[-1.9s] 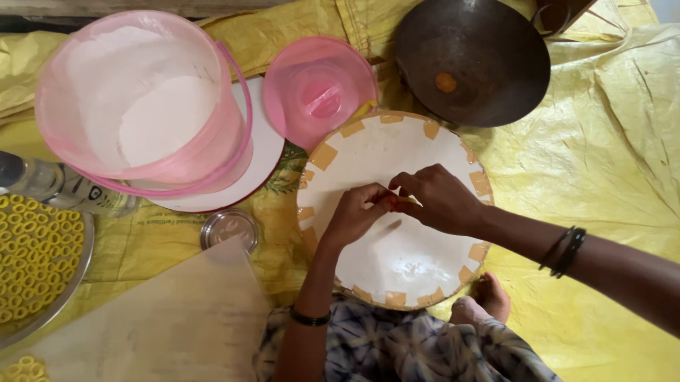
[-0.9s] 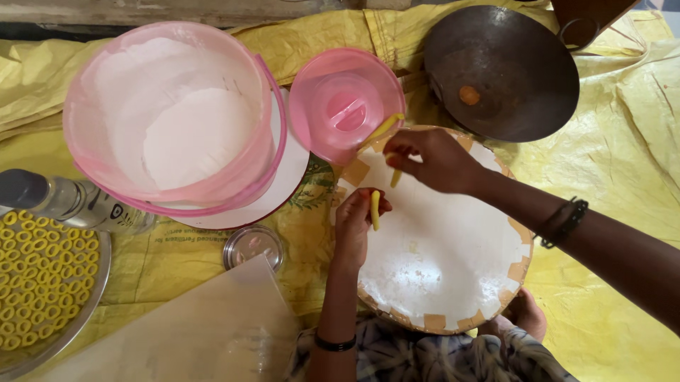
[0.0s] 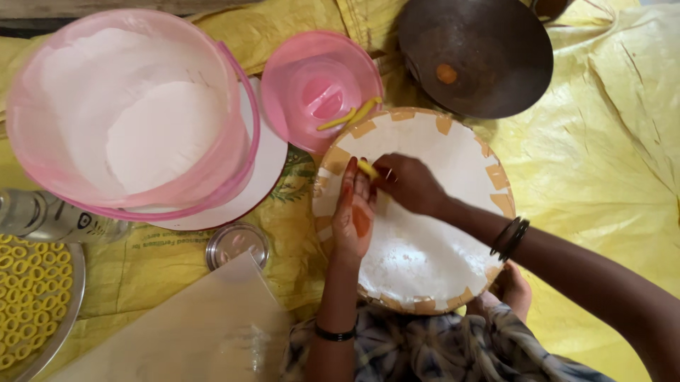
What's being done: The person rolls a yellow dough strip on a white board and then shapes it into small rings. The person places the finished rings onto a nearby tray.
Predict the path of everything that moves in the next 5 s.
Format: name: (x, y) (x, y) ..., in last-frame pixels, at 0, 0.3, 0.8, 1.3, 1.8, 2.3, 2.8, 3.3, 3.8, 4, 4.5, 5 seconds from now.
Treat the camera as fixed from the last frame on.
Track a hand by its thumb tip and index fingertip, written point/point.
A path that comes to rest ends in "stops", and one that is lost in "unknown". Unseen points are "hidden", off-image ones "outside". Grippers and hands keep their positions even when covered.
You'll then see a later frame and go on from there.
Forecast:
yellow dough strip: (368, 169) (392, 195) (412, 173) (417, 204) (409, 168) (417, 218) (405, 168) (407, 210) (410, 190) (407, 216) (399, 169) (405, 212)
left hand: (346, 186)/(356, 158) (329, 185)/(334, 162) (323, 190)/(332, 165) (325, 194)/(332, 168) stops
right hand: (378, 184)/(378, 173) (410, 196)/(398, 184) (360, 167)/(362, 132) (372, 227)/(377, 188) (352, 147)/(358, 113) (374, 256)/(378, 213) (351, 144)/(359, 110) (372, 233)/(370, 192) (374, 184)/(381, 147) (383, 242)/(387, 201) (382, 139)/(388, 107) (396, 229)/(396, 189)

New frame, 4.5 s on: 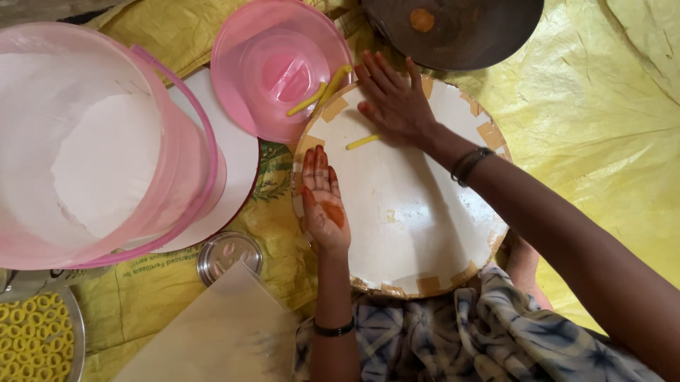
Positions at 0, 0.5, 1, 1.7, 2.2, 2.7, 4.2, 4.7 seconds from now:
yellow dough strip: (382, 137) (395, 185) (393, 157) (391, 137) (408, 177) (406, 159) (405, 146) (414, 177)
right hand: (358, 107)/(359, 67) (388, 205)/(382, 161) (381, 149)/(379, 108) (378, 103)/(377, 67) (410, 187)/(402, 146) (405, 151)/(396, 112) (335, 134)/(327, 96) (349, 203)/(341, 162)

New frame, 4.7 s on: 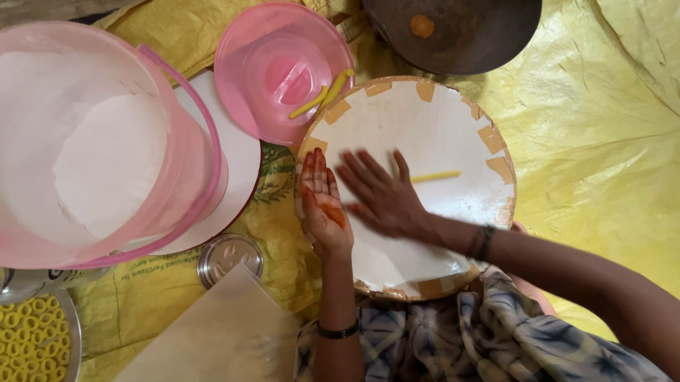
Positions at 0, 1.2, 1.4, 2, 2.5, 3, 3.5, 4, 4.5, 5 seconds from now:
yellow dough strip: (412, 179) (397, 144) (399, 162) (394, 144) (406, 196) (395, 153) (402, 173) (406, 179) (402, 146) (414, 188)
right hand: (348, 205)/(340, 164) (339, 114)/(332, 75) (353, 152)/(347, 111) (347, 117)/(344, 75) (374, 228)/(365, 181) (366, 129)/(361, 90) (381, 170)/(371, 131) (407, 173)/(396, 134) (392, 100)/(390, 65) (425, 183)/(416, 144)

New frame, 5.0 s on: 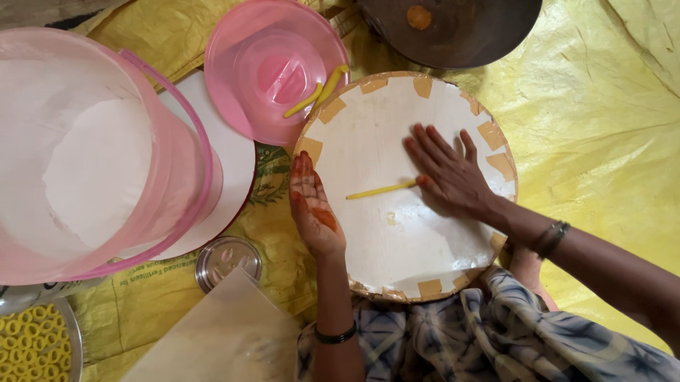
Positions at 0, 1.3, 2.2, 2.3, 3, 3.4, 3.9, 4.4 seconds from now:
yellow dough strip: (408, 185) (405, 150) (404, 151) (406, 156) (400, 147) (416, 188) (404, 161) (416, 184)
left hand: (294, 194)/(297, 159) (299, 192)/(299, 160) (298, 192)/(299, 159) (296, 191)/(298, 159) (294, 192)/(297, 160) (286, 196)/(290, 162) (281, 199)/(286, 163) (280, 198)/(284, 162)
right hand: (419, 179)/(409, 139) (367, 131)/(364, 92) (340, 148)/(335, 105) (343, 163)/(338, 119) (325, 138)/(321, 95) (354, 232)/(343, 185) (308, 173)/(302, 128) (328, 213)/(314, 172)

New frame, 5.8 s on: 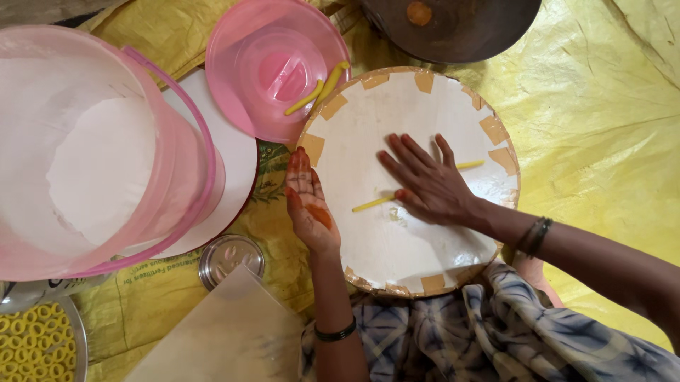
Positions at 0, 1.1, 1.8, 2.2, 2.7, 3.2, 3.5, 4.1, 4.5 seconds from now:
yellow dough strip: (416, 186) (406, 153) (413, 158) (411, 153) (405, 159) (400, 182) (393, 195) (380, 198) (381, 198)
yellow dough strip: hidden hidden hidden hidden hidden hidden hidden (352, 137) (354, 122)
left hand: (286, 191)/(292, 156) (283, 192)/(291, 156) (281, 192)/(291, 157) (294, 185)/(291, 155) (343, 176)/(334, 158) (400, 185)/(398, 183) (400, 194)/(395, 195) (399, 192)/(398, 196) (403, 190)/(402, 193)
right hand: (396, 193)/(384, 152) (388, 117)/(379, 80) (417, 126)/(403, 91) (429, 149)/(419, 134) (410, 164)/(410, 154) (406, 191)/(399, 178) (407, 198)/(402, 189) (371, 129)/(365, 126) (384, 97)/(380, 96)

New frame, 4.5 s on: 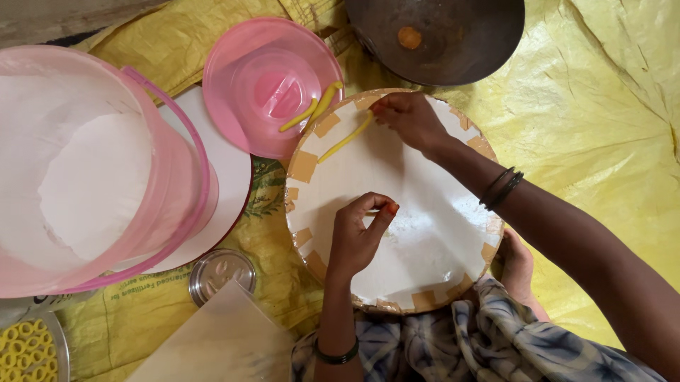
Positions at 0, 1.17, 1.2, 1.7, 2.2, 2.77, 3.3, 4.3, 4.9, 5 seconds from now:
yellow dough strip: (374, 213) (374, 213) (374, 213) (376, 214) (389, 204) (383, 193) (388, 198) (402, 223) (390, 208) (388, 206)
yellow dough strip: (347, 138) (338, 111) (341, 110) (358, 118) stops
left hand: (395, 206)/(394, 209) (396, 204)/(394, 208) (396, 205)/(394, 208) (396, 204)/(393, 207) (394, 202)/(392, 198) (338, 190)/(351, 186) (314, 187)/(320, 175) (303, 185)/(312, 174) stops
right hand: (376, 114)/(373, 113) (366, 89)/(371, 84) (363, 90)/(368, 83) (394, 96)/(399, 89) (396, 183)/(378, 160) (402, 201)/(395, 191) (333, 184)/(330, 141) (345, 255)/(331, 212) (352, 183)/(343, 143) (363, 212)/(352, 169)

